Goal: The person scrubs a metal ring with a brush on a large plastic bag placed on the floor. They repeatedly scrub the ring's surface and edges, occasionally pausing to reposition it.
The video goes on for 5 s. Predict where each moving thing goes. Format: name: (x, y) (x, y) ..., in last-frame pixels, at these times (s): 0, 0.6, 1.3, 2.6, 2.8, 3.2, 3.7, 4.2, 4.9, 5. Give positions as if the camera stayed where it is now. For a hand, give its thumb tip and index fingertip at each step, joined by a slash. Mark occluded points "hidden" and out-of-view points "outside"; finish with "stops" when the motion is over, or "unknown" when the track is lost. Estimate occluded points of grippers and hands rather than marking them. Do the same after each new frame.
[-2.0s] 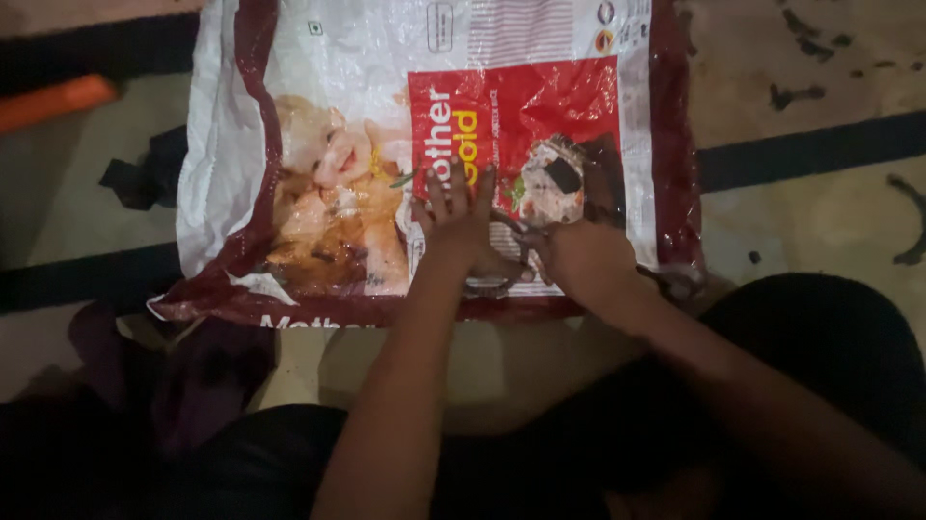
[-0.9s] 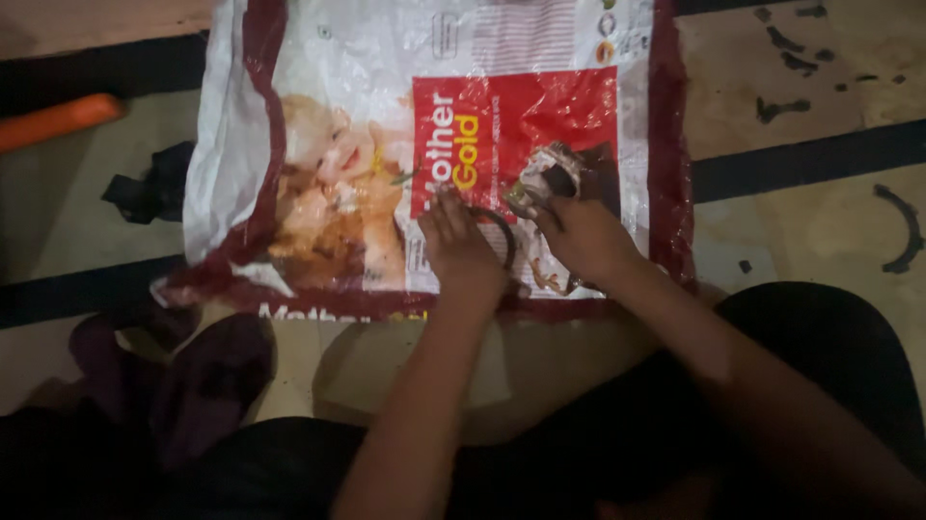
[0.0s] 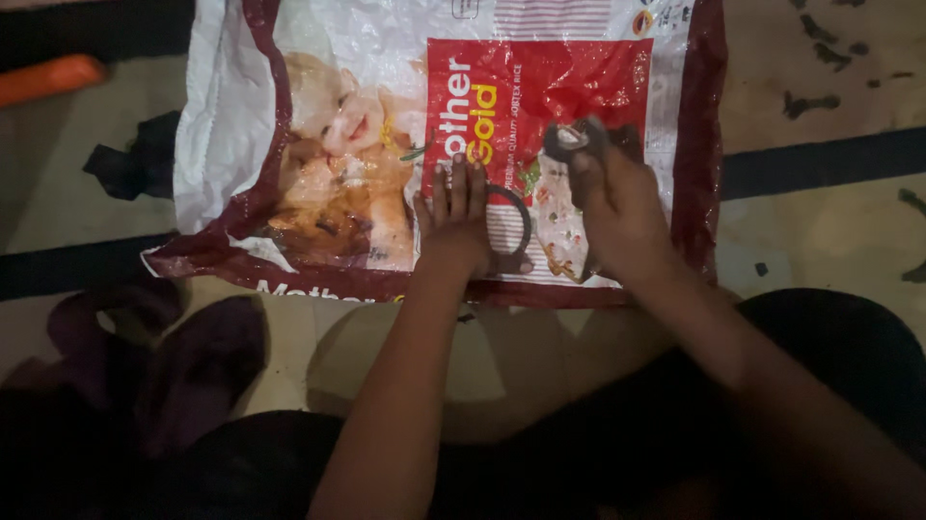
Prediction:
silver open-end wrench: (615, 214) (604, 266) (614, 216) (624, 202) (620, 235) (619, 218) (609, 242) (603, 254) (606, 230) (600, 258)
left hand: (527, 274)/(473, 166) (529, 273)/(478, 164) (529, 272)/(477, 163) (502, 263)/(475, 162) (504, 270)/(475, 167) stops
right hand: (588, 179)/(580, 191) (540, 241)/(566, 246) (569, 190)/(566, 187) (578, 174)/(571, 153) (546, 210)/(551, 209) (563, 182)/(563, 187) (549, 215)/(539, 202) (538, 225)/(552, 233) (551, 205)/(555, 210) (530, 224)/(556, 248)

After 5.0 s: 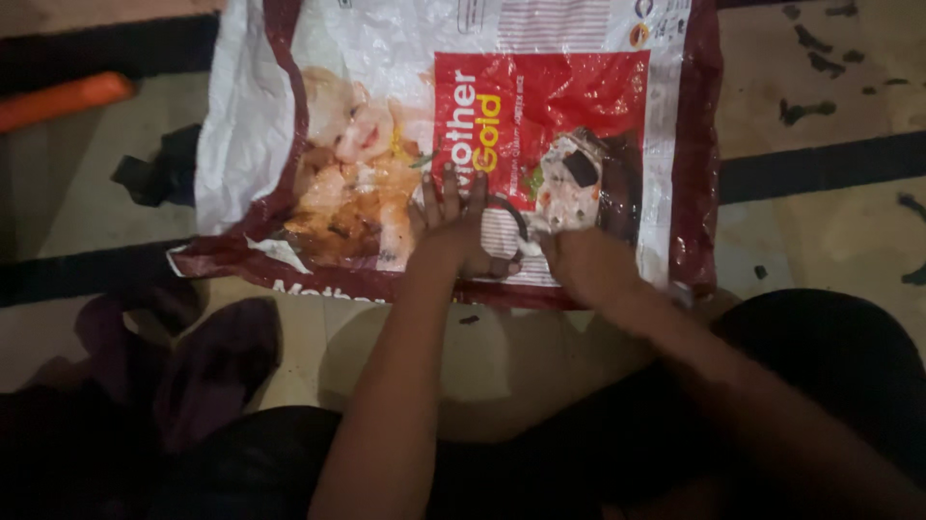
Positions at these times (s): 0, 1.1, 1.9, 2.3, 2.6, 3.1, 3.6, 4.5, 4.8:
dark metal ring: (486, 238) (490, 236) (486, 233) (485, 235) (487, 236) (485, 237) (484, 233) (465, 219) (466, 208)
silver open-end wrench: (602, 264) (628, 193) (616, 209) (603, 225) (601, 264) (622, 233) (576, 168) (590, 197) (586, 223)
left hand: (513, 279)/(478, 174) (515, 279)/(480, 174) (514, 277)/(478, 170) (511, 277)/(477, 171) (514, 280)/(478, 170) (513, 277)/(478, 167) (512, 279)/(477, 171) (491, 244)/(474, 162) (495, 248)/(469, 156)
right hand: (532, 232)/(559, 256) (585, 164)/(584, 171) (562, 181)/(567, 187) (546, 204)/(555, 219) (544, 251)/(562, 256) (615, 174)/(599, 171) (590, 204)/(585, 204) (597, 213)/(612, 205) (588, 232)/(587, 220)

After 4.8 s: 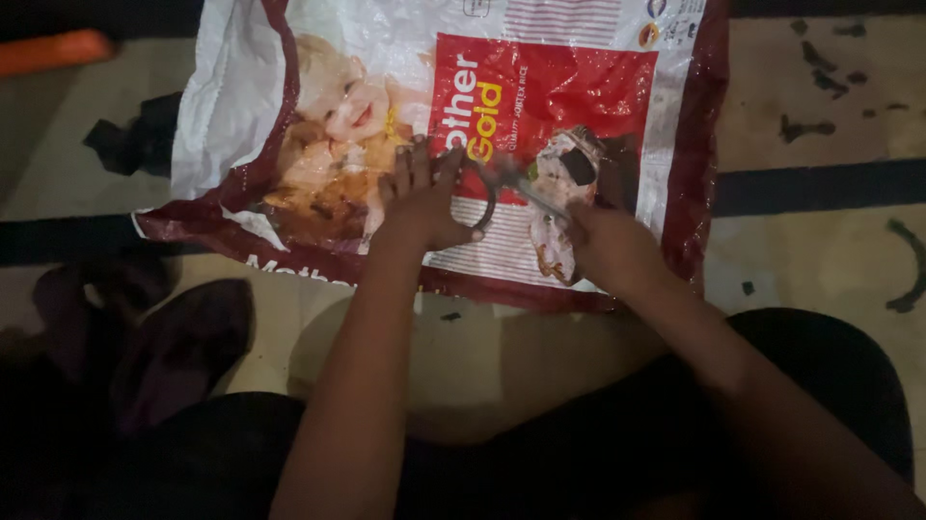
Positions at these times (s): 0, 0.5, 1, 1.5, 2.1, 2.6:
silver open-end wrench: (570, 220) (575, 183) (567, 218) (565, 214) (565, 209) (586, 178)
left hand: (478, 242)/(457, 147) (479, 244)/(456, 148) (486, 238)/(458, 145) (503, 232)/(463, 147) (484, 234)/(460, 131) (475, 231)/(462, 140)
right hand: (571, 228)/(571, 217) (561, 192)/(555, 208) (562, 227)/(569, 231) (557, 220)/(574, 228) (557, 216)/(578, 221) (584, 175)/(588, 199)

